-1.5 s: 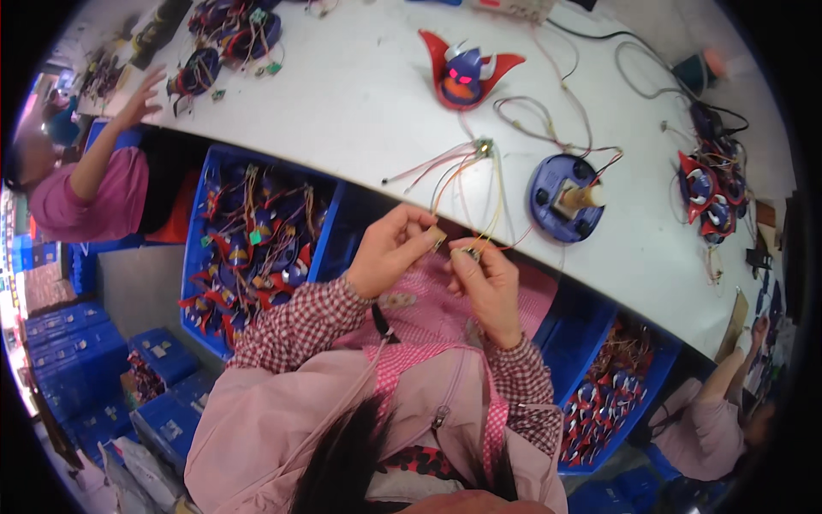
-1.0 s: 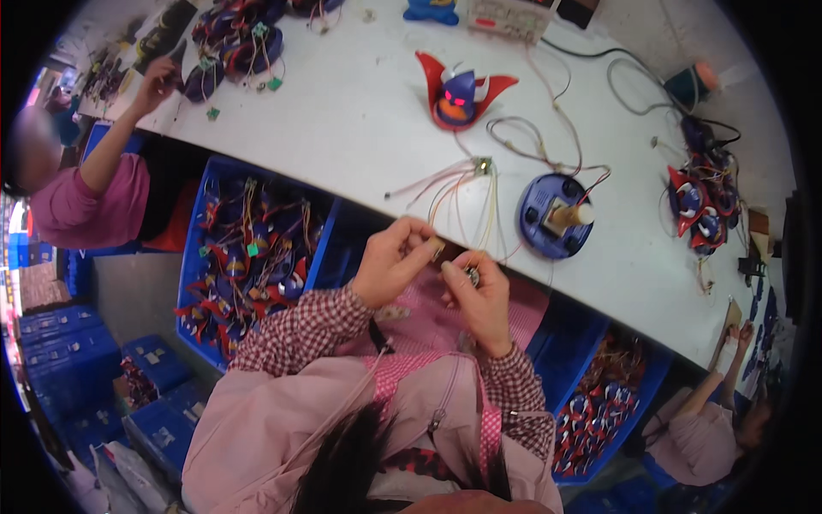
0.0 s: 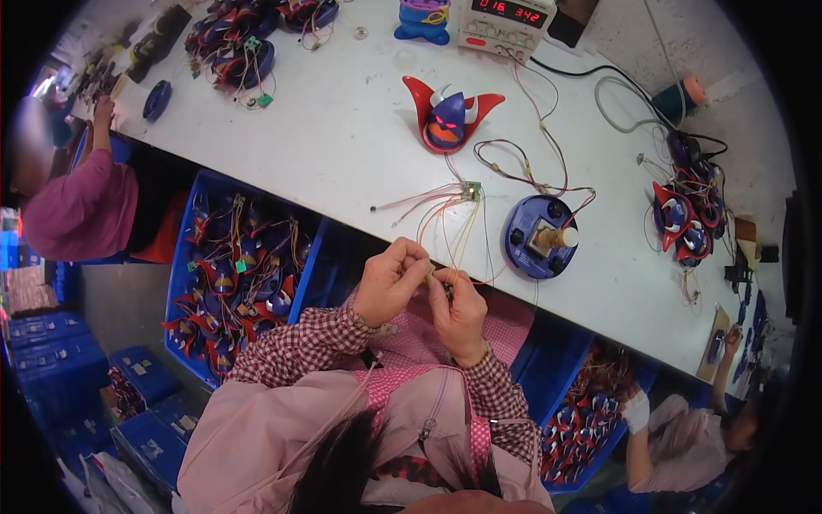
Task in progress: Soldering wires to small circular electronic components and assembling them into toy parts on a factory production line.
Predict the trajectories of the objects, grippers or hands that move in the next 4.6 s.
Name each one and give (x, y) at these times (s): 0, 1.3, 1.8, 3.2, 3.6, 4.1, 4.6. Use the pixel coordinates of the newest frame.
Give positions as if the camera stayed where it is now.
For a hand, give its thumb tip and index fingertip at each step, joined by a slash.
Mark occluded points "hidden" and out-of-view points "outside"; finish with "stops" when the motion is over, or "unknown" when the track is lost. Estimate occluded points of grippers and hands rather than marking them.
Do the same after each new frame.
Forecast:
purple toy head with red collar: (447, 120) (447, 120) (447, 120) (498, 146) (560, 227) (308, 151) (151, 120)
round blue toy base: (539, 238) (539, 238) (549, 235) (560, 229) (553, 246) (345, 190) (164, 128)
small circuit boards with wires: (452, 231) (411, 203) (411, 203) (484, 236) (431, 249) (355, 268) hidden
wired test plug with white knob: (552, 239) (552, 239) (562, 238) (617, 242) stops
left hand: (424, 263)/(424, 260) (490, 267)/(501, 200) (534, 273)/(555, 192) (505, 163)/(493, 130) (544, 257)/(538, 203) (306, 185)/(314, 117) (153, 118)/(153, 110)
right hand: (433, 282)/(440, 275) (453, 372)/(452, 334) (541, 231)/(556, 222) (507, 218)/(513, 214) (564, 225)/(574, 213) (490, 209)/(504, 172) (417, 225)/(438, 196)

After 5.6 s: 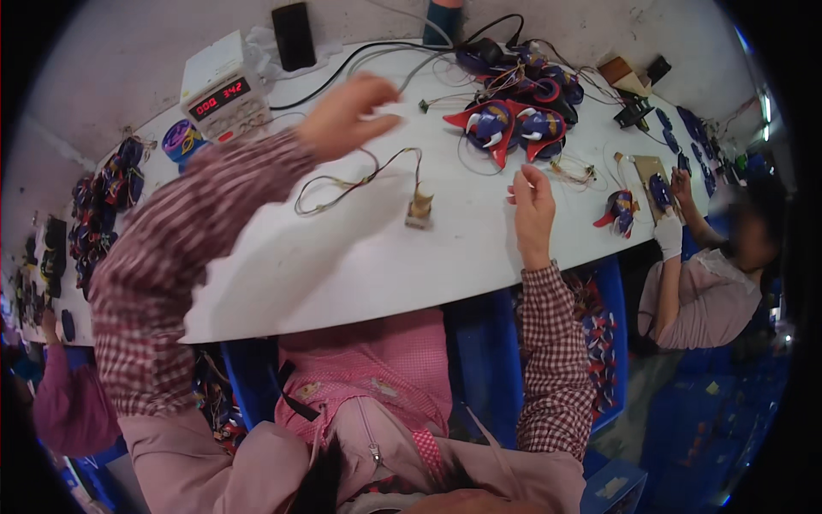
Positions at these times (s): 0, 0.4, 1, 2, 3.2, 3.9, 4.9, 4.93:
wired test plug with white knob: (419, 211) (419, 211) (419, 211) (419, 211) (428, 197) (386, 245) (402, 225) (402, 225)
purple toy head with red collar: (488, 127) (497, 131) (505, 80) (278, 263) (258, 217) stops
round blue toy base: hidden hidden (524, 166) (462, 250) (398, 233) (388, 237) (398, 231) (398, 231)
small circuit boards with wires: hidden hidden hidden (332, 290) (245, 257) (245, 257) (280, 265) (281, 265)
left hand: (392, 125)/(394, 100) (502, 162)/(492, 103) (502, 116)/(501, 62) (256, 274)/(290, 229) (367, 226)/(353, 210) (354, 230)/(350, 213) (223, 254)/(221, 235) (226, 254)/(226, 235)
right hand: (526, 174)/(521, 172) (513, 138)/(508, 144) (552, 185)/(544, 186) (495, 271)/(486, 263) (430, 185)/(435, 181) (372, 248)/(380, 238) (328, 343)/(325, 306) (321, 338)/(319, 302)

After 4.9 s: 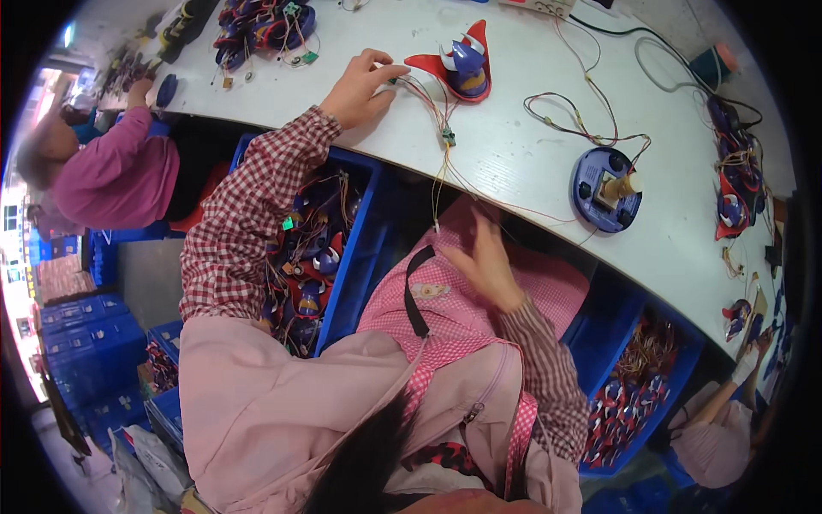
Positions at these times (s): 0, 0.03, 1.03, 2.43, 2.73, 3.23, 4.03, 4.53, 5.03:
small circuit boards with wires: (444, 136) (445, 137) (484, 154) (484, 170) (484, 174) (483, 172) (487, 169) stops
left hand: (388, 85)/(400, 63) (391, 87)/(404, 67) (431, 181)/(438, 180) (494, 136)/(495, 125) (491, 134)/(494, 124) (491, 137)/(493, 124) (445, 209)/(440, 220) stops
right hand: (450, 250)/(473, 210) (444, 240)/(466, 201) (460, 212)/(452, 212) (452, 220)/(447, 221) (452, 220)/(448, 221) (453, 219)/(450, 221) (487, 232)/(475, 222) (474, 236)/(469, 222) (475, 239)/(474, 223)

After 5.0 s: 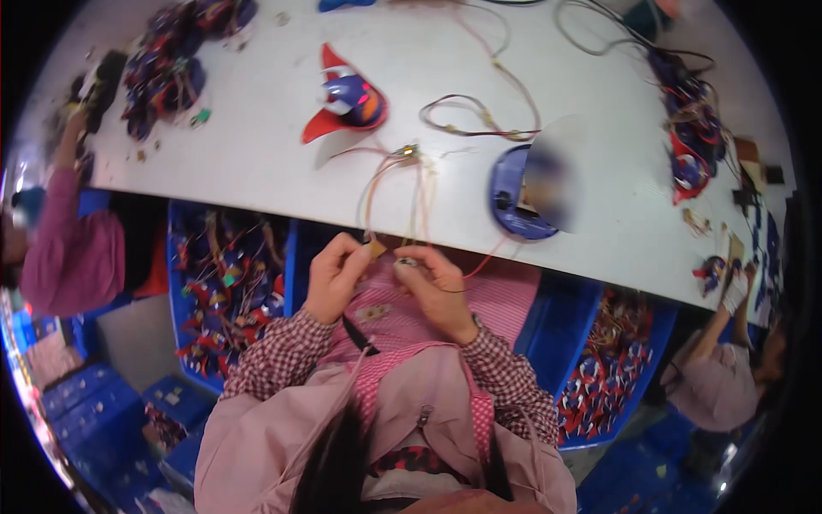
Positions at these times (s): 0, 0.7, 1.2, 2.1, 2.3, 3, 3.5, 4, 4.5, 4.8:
wired test plug with white knob: (539, 186) (539, 186) (539, 186) (539, 186) (539, 186) (549, 183) (612, 179) stops
purple toy head with red collar: (349, 100) (349, 100) (349, 100) (349, 100) (349, 100) (349, 100) (349, 100) (349, 100) (357, 86) (403, 127)
small circuit boards with wires: (398, 190) (403, 190) (397, 189) (388, 199) (393, 199) (378, 179) (378, 179) (378, 179) (389, 165) (465, 181)
left hand: (366, 251)/(364, 262) (374, 250)/(371, 262) (376, 249)/(374, 261) (374, 251)/(372, 265) (369, 255)/(364, 265) (529, 236)/(535, 146) (525, 235)/(526, 144) (361, 148)/(324, 108) (386, 106)/(354, 90) (417, 137)/(427, 114)
right hand: (397, 271)/(394, 254) (392, 265)/(397, 254) (390, 262)/(397, 256) (388, 266)/(390, 259) (389, 267)/(393, 257) (532, 180)/(545, 163) (614, 157)/(618, 157) (505, 191)/(512, 168) (386, 169)/(398, 152) (491, 176)/(494, 146)

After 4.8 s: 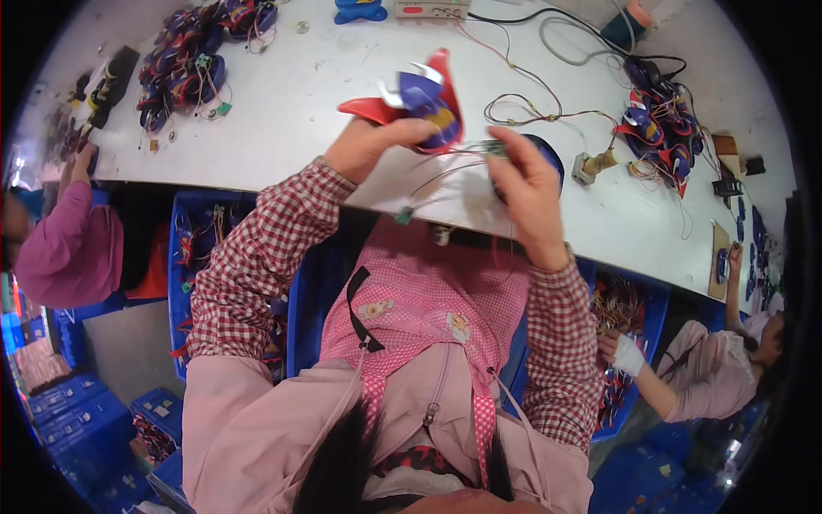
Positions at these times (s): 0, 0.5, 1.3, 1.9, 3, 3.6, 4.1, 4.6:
purple toy head with red collar: (421, 107) (514, 156) (157, 190) (226, 285) hidden hidden hidden hidden
round blue toy base: (534, 167) (529, 184) (176, 188) (251, 300) hidden hidden hidden hidden
small circuit boards with wires: (469, 161) (472, 215) (215, 213) hidden hidden hidden hidden hidden
purple toy head with red collar: (643, 126) (643, 126) hidden hidden (657, 125) (643, 127) (674, 35) hidden
round blue toy base: hidden hidden hidden hidden hidden (646, 158) (706, 149) (774, 193)
left hand: (429, 122)/(435, 109) (513, 178)/(513, 162) (158, 192)/(165, 178) (234, 292)/(232, 274) (637, 134)/(656, 113) (614, 134)/(643, 117) (653, 34)/(682, 13) unknown
right hand: (489, 159)/(491, 136) (540, 165)/(552, 149) (415, 165)/(417, 150) (428, 162)/(428, 159) (669, 143)/(671, 137) (650, 136)/(650, 131) (718, 162)/(713, 163) (777, 200)/(772, 190)

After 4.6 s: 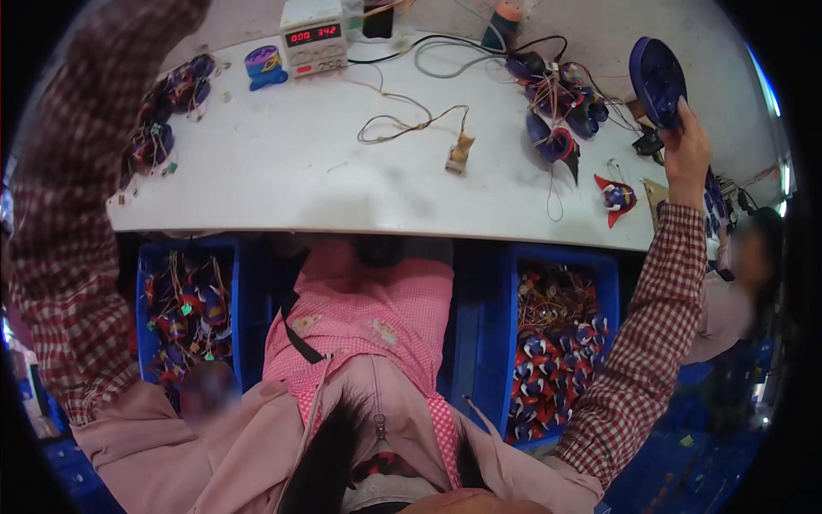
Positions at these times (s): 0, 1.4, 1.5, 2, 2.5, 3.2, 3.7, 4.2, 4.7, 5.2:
wired test plug with white knob: (459, 154) (459, 154) (459, 154) (459, 154) (429, 137) (374, 161) (377, 171) (384, 184) (389, 181) (344, 181)
purple toy head with red collar: hidden (273, 133) (269, 137) (248, 138) (251, 149) stops
round blue toy base: (658, 84) (373, 179) (373, 178) (373, 178) (375, 180) (369, 180) (365, 181) (365, 183) (356, 183) (356, 183)
small circuit boards with wires: hidden (249, 201) (246, 202) (245, 195) (245, 195) (245, 195) (245, 195) (245, 195) (245, 195) (237, 215)
right hand: (674, 95)/(667, 92) (408, 162)/(407, 167) (425, 172)/(426, 176) (480, 169)/(486, 165) (429, 143)/(451, 133) (374, 166)/(378, 155) (372, 182)/(367, 164) (361, 181)/(362, 171) (362, 177)/(370, 166) (306, 292)/(321, 264)

